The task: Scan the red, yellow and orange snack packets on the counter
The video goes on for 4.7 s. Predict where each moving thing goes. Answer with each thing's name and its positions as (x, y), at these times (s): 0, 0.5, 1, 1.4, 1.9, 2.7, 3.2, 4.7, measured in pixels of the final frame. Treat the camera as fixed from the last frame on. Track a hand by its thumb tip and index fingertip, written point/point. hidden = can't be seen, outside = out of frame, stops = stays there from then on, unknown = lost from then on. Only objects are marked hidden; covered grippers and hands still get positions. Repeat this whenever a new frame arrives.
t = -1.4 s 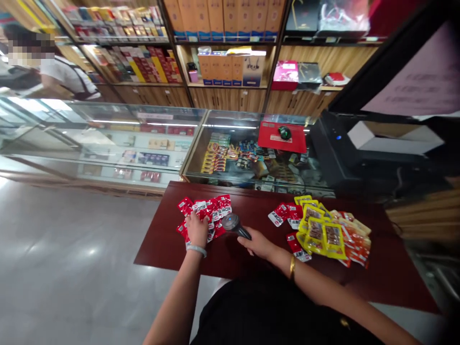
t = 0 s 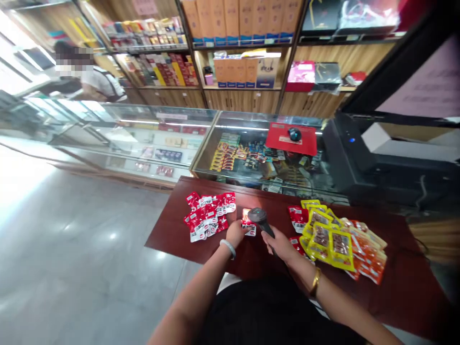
handheld barcode scanner: (260, 219) (225, 222) (246, 220) (287, 226) (324, 234) (284, 221) (234, 222) (323, 233)
red snack packet: (249, 222) (211, 224) (208, 214) hidden hidden hidden hidden hidden
red snack packet: (297, 219) (297, 219) (297, 219) (297, 219) (298, 216) (268, 218) (224, 224) hidden
left hand: (251, 229)/(248, 229) (211, 221)/(206, 228) (214, 215)/(205, 215) (272, 221)/(273, 219) (300, 222)/(293, 219) (268, 222)/(262, 224) (223, 227)/(219, 230) (306, 215)/(300, 213)
right hand: (262, 232)/(262, 231) (227, 236)/(228, 233) (248, 234)/(248, 229) (288, 239)/(286, 238) (325, 246)/(319, 247) (286, 233)/(283, 232) (236, 234)/(237, 232) (324, 245)/(318, 245)

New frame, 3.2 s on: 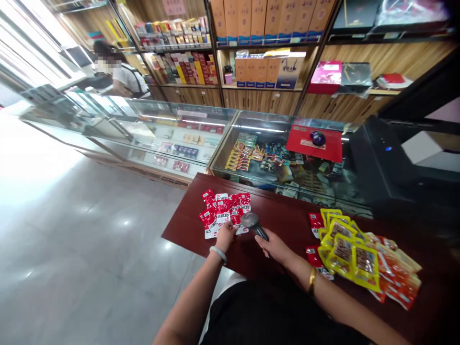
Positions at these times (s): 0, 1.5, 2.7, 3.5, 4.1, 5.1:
handheld barcode scanner: (253, 223) (348, 246) (260, 218) (251, 217) (333, 271) (351, 277)
red snack packet: (316, 224) (316, 220) (248, 218) (230, 222) (253, 219) (253, 219)
red snack packet: (318, 262) (318, 262) (318, 262) (318, 262) (318, 262) (306, 251)
left hand: (238, 226)/(234, 229) (327, 224)/(320, 221) (244, 221)/(246, 223) (225, 211)/(219, 210) (307, 256)/(305, 252) unknown
right hand: (256, 236)/(254, 233) (351, 259)/(341, 258) (262, 230)/(260, 228) (252, 230)/(251, 224) (338, 288)/(327, 281) (357, 294)/(345, 290)

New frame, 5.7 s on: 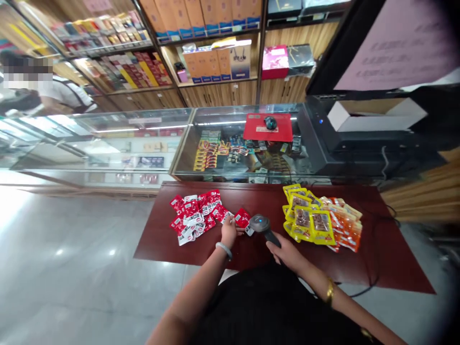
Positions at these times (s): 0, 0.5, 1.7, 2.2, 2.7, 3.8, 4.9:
handheld barcode scanner: (263, 227) (223, 227) (286, 228) (333, 236) (313, 230) (246, 200) (327, 226)
red snack packet: (244, 220) (214, 220) (225, 215) stops
yellow snack packet: (302, 221) (302, 221) (302, 221) (299, 217) (282, 224) (229, 194) (229, 190)
yellow snack packet: hidden hidden hidden hidden hidden (298, 209) (306, 222)
left hand: (236, 218)/(236, 218) (209, 220)/(210, 220) (270, 223)/(274, 220) (302, 230)/(295, 221) (282, 231)/(281, 226) (223, 201)/(225, 199) (295, 214)/(290, 210)
right hand: (267, 242)/(265, 234) (223, 241)/(226, 232) (287, 241)/(285, 240) (337, 251)/(329, 251) (318, 245)/(313, 246) (245, 209)/(247, 214) (325, 237)/(321, 241)

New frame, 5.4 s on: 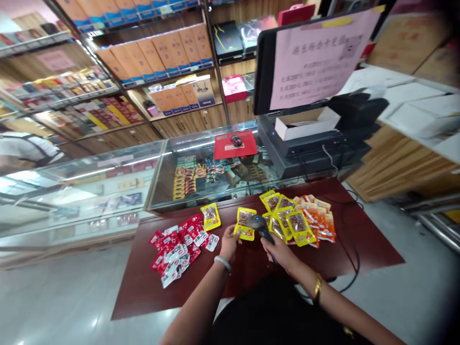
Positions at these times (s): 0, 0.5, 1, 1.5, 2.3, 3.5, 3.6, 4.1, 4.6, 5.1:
handheld barcode scanner: (260, 226) (214, 231) (219, 230) (277, 227) (325, 231) (218, 240) (215, 240) (241, 236) (289, 238) (272, 236)
yellow snack packet: (245, 223) (207, 238) (205, 225) (207, 222) stops
yellow snack packet: (300, 226) (300, 226) (300, 226) (300, 226) (295, 223) (215, 241) (209, 242) (207, 244) (214, 249) (214, 249)
yellow snack packet: hidden (275, 236) (275, 236) (275, 236) (275, 236) (275, 236) (275, 236) (275, 236) (277, 232) (247, 236)
left hand: (242, 230)/(239, 228) (205, 247)/(204, 241) (205, 235)/(200, 230) (261, 234)/(262, 230) (301, 229)/(300, 227) unknown
right hand: (261, 238)/(264, 241) (215, 243)/(219, 243) (219, 242)/(222, 239) (276, 238)/(277, 241) (324, 243)/(321, 245) (219, 254)/(220, 248) (216, 252)/(217, 247) (241, 248)/(243, 248) (289, 249)/(288, 252) (273, 249)/(275, 252)

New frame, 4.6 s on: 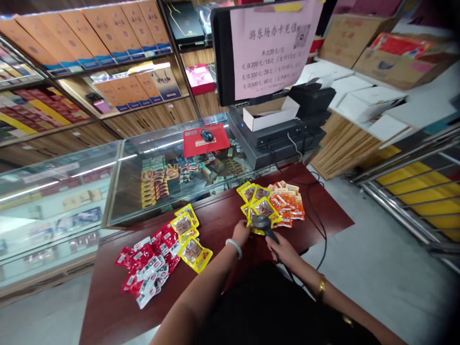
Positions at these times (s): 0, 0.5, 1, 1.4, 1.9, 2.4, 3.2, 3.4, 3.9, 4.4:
handheld barcode scanner: (265, 226) (249, 228) (202, 249) (197, 249) (192, 258) (204, 252) (281, 224) (284, 222) (275, 224) (212, 241)
yellow snack packet: (256, 222) (227, 232) (193, 260) (191, 260) (192, 259) (192, 256) (188, 268) stops
yellow snack packet: (266, 209) (266, 209) (266, 209) (266, 209) (266, 209) (266, 209) (266, 209) (264, 211) (256, 216) (203, 249)
left hand: (254, 225)/(251, 225) (226, 241)/(226, 239) (194, 270)/(195, 267) (189, 272)/(190, 268) (188, 271)/(189, 267) (191, 272)/(190, 266) (254, 228)/(255, 230) (262, 221)/(263, 225) (258, 221)/(255, 221) (203, 254)/(200, 254)
right hand: (266, 237)/(266, 239) (251, 241)/(254, 243) (205, 262)/(207, 257) (199, 264)/(201, 255) (195, 273)/(196, 263) (207, 269)/(210, 259) (283, 236)/(282, 238) (287, 234)/(285, 234) (279, 237)/(277, 236) (216, 257)/(217, 250)

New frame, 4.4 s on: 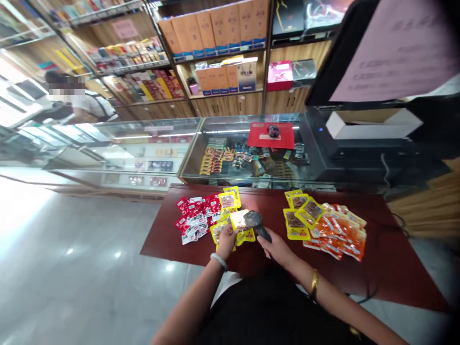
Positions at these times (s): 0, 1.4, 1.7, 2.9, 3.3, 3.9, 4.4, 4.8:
handheld barcode scanner: (256, 222) (335, 224) (336, 225) (237, 212) (263, 216) (323, 233) (307, 221) (264, 218)
yellow snack packet: (242, 225) (238, 213) (238, 213) hidden hidden hidden hidden hidden
yellow snack packet: (310, 212) (310, 206) (306, 209) (222, 205) stops
yellow snack packet: (295, 224) (295, 224) (295, 224) (295, 224) (295, 224) (287, 220) (281, 217) (250, 213)
left hand: (240, 229)/(236, 229) (309, 214)/(302, 202) (308, 214)/(305, 212) (219, 214)/(218, 212) (243, 214)/(241, 206) unknown
right hand: (258, 237)/(257, 232) (333, 236)/(330, 239) (334, 236)/(330, 238) (235, 224)/(237, 223) (263, 228)/(264, 228) (323, 244)/(320, 247) (306, 234)/(305, 235) (265, 230)/(265, 226)

